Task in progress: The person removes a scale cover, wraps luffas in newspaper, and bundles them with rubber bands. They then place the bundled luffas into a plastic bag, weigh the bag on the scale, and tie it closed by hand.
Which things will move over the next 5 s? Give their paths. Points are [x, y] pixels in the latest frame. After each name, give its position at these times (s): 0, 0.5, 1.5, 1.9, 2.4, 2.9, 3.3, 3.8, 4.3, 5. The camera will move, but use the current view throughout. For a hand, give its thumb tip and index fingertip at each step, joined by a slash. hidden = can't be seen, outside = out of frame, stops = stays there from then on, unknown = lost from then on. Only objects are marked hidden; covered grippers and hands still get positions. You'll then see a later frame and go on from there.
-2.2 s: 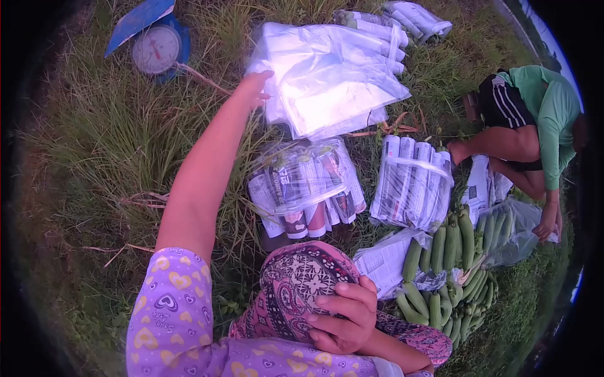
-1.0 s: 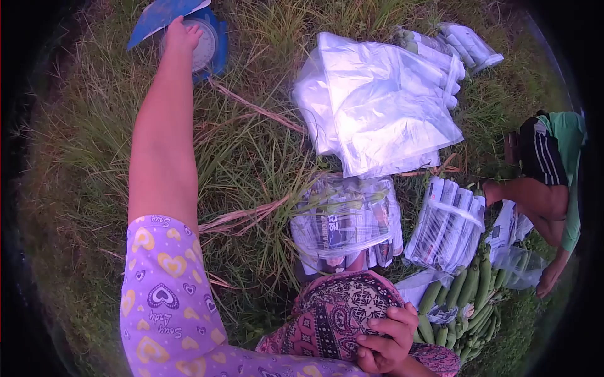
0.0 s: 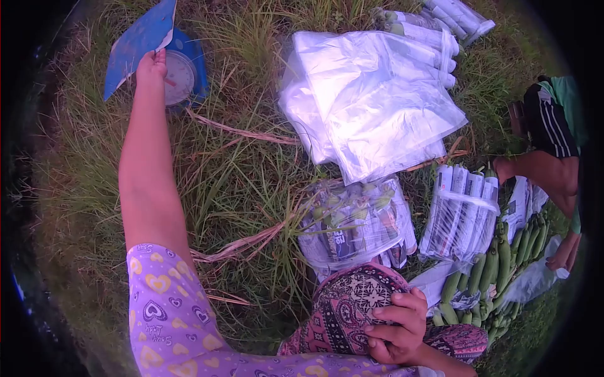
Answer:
blue weighing scale: [160, 58] [190, 68] [222, 120] [233, 132] [224, 123] stops
stack of clear plastic bags: [376, 104] [376, 104] [376, 104] [376, 104] [376, 104] [376, 104] [374, 102] [402, 99] [434, 176] [513, 305]
left hand: [147, 54]/[149, 51] [185, 91]/[182, 88] [202, 168]/[205, 162] [233, 192]/[227, 180] [230, 202]/[238, 194] [327, 149]/[311, 146] [343, 121]/[317, 119] [417, 111]/[414, 109] [444, 302]/[451, 275] [374, 320]/[375, 299]
right hand: [367, 340]/[369, 332] outside/[376, 374] outside outside outside/[426, 376] outside/[430, 371] [421, 376]/[430, 367] [455, 362]/[461, 333] [510, 321]/[498, 287] unknown

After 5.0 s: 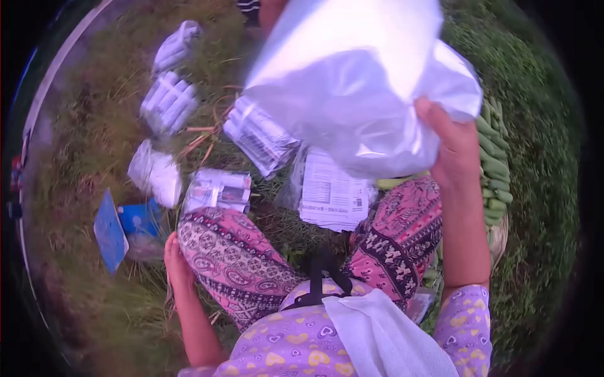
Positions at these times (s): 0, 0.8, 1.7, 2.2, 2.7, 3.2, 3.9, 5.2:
blue weighing scale: [126, 229] [126, 229] [126, 229] [126, 229] [126, 229] [126, 229] [122, 233] [147, 157]
stack of clear plastic bags: [363, 85] [223, 326] [223, 326] [223, 326] [223, 326] hidden hidden hidden
filled white plastic carrier bag: [157, 174] [157, 174] [155, 178] [140, 166] [104, 293] [217, 333] [201, 327] [201, 327]
left hand: [176, 239]/[180, 231] [231, 367]/[219, 361] [173, 172]/[159, 180] [110, 158]/[115, 163] unknown
right hand: [421, 102]/[416, 83] [247, 241]/[219, 227] [226, 272]/[219, 274] [224, 281]/[212, 282] [226, 290]/[219, 293] [224, 297]/[218, 298] [130, 232]/[130, 219] [155, 114]/[158, 113]

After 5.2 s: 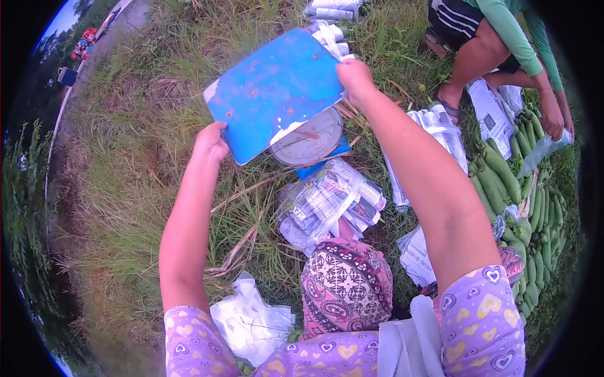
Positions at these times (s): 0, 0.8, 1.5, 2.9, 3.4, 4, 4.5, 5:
bagged bundle of newspaper-wrapped luffas: [330, 205] [330, 205] [330, 205] [326, 208] [327, 210] [347, 209] [352, 208] [353, 208]
left hand: [225, 121]/[232, 116] [233, 124]/[239, 121] [234, 128]/[240, 126] [313, 252]/[308, 248] [298, 237]/[293, 242] [325, 240]/[320, 238] [321, 250]/[303, 239] [327, 271]/[326, 263]
right hand: [337, 69]/[335, 69] [317, 58]/[321, 59] [326, 63]/[334, 52] [363, 179]/[356, 174] [370, 183]/[368, 180] [389, 183]/[392, 184] [395, 183]/[396, 184] [395, 180]/[397, 182]

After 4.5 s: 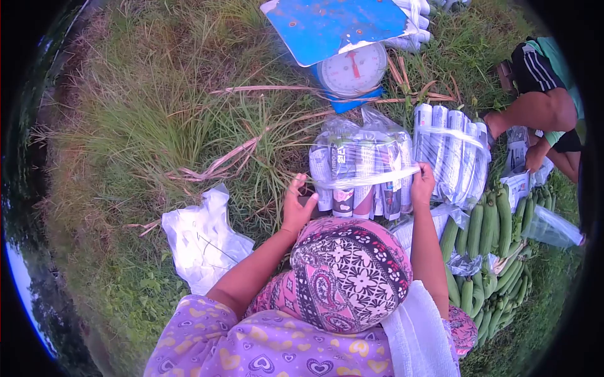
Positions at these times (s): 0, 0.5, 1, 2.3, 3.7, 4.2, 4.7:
bagged bundle of newspaper-wrapped luffas: [361, 168] [362, 169] [363, 167] [363, 167] [365, 166] [413, 159] [440, 40]
left hand: [314, 195]/[300, 174] [312, 220]/[315, 211] [280, 192]/[277, 191] [323, 220]/[331, 204] [324, 178]/[316, 179] [358, 153]/[344, 156] outside
right hand: [415, 167]/[415, 168] [416, 164]/[416, 166] [418, 157]/[419, 160] [416, 161]/[417, 162] [418, 173]/[420, 175] [466, 159]/[467, 167] [539, 45]/[540, 52]

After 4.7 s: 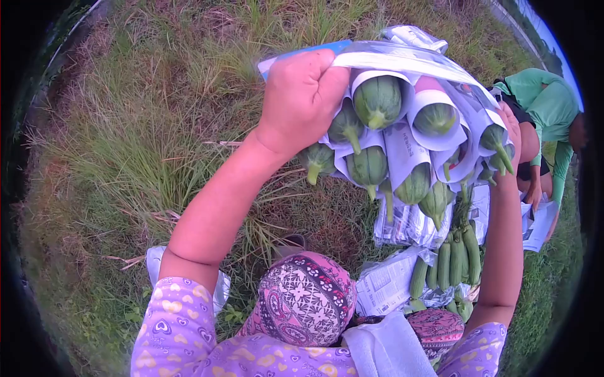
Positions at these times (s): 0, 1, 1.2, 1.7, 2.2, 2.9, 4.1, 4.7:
bagged bundle of newspaper-wrapped luffas: [406, 118] [340, 77] [343, 80] [339, 77] stops
green luffa: hidden hidden hidden hidden hidden outside [459, 347] [444, 331]
left hand: [343, 68]/[327, 87] [301, 79]/[290, 88] [291, 91]/[281, 100] [297, 126]/[285, 89] [489, 264]/[512, 252] [362, 313]/[373, 304] [365, 297]/[368, 292] [373, 300]/[372, 298]
right hand: [493, 103]/[493, 109] [409, 66]/[410, 69] [436, 103]/[434, 102] outside unknown

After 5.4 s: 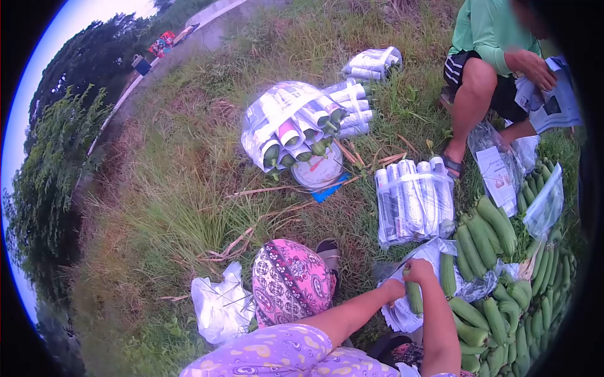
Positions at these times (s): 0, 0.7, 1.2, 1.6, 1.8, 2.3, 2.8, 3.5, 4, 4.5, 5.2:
green luffa: [413, 292] [406, 285] [412, 290] [413, 290] [413, 290] [412, 288] [422, 281] [414, 278] [428, 257] [420, 259] [407, 238]
newspaper sheet: [406, 303] [406, 303] [406, 303] [406, 303] [406, 303] [419, 286] [421, 278] [410, 277] [425, 251] [417, 255] [407, 233]
left hand: [389, 304]/[393, 298] [393, 295]/[391, 296] [403, 290]/[403, 288] [403, 292]/[403, 289] [404, 292]/[403, 289] [409, 283]/[409, 281] [405, 291]/[398, 292] [416, 271]/[417, 266] [436, 247]/[434, 236] [435, 227]/[434, 218] [263, 142]/[256, 136]
right hand: [404, 282]/[410, 269] [409, 302]/[419, 291] [412, 298]/[417, 291] [408, 303]/[411, 301] [407, 303]/[411, 302] [399, 296]/[403, 293] [415, 286]/[421, 279] [425, 274]/[432, 268] [437, 260]/[444, 241] [423, 269]/[427, 245] [408, 264]/[415, 242]

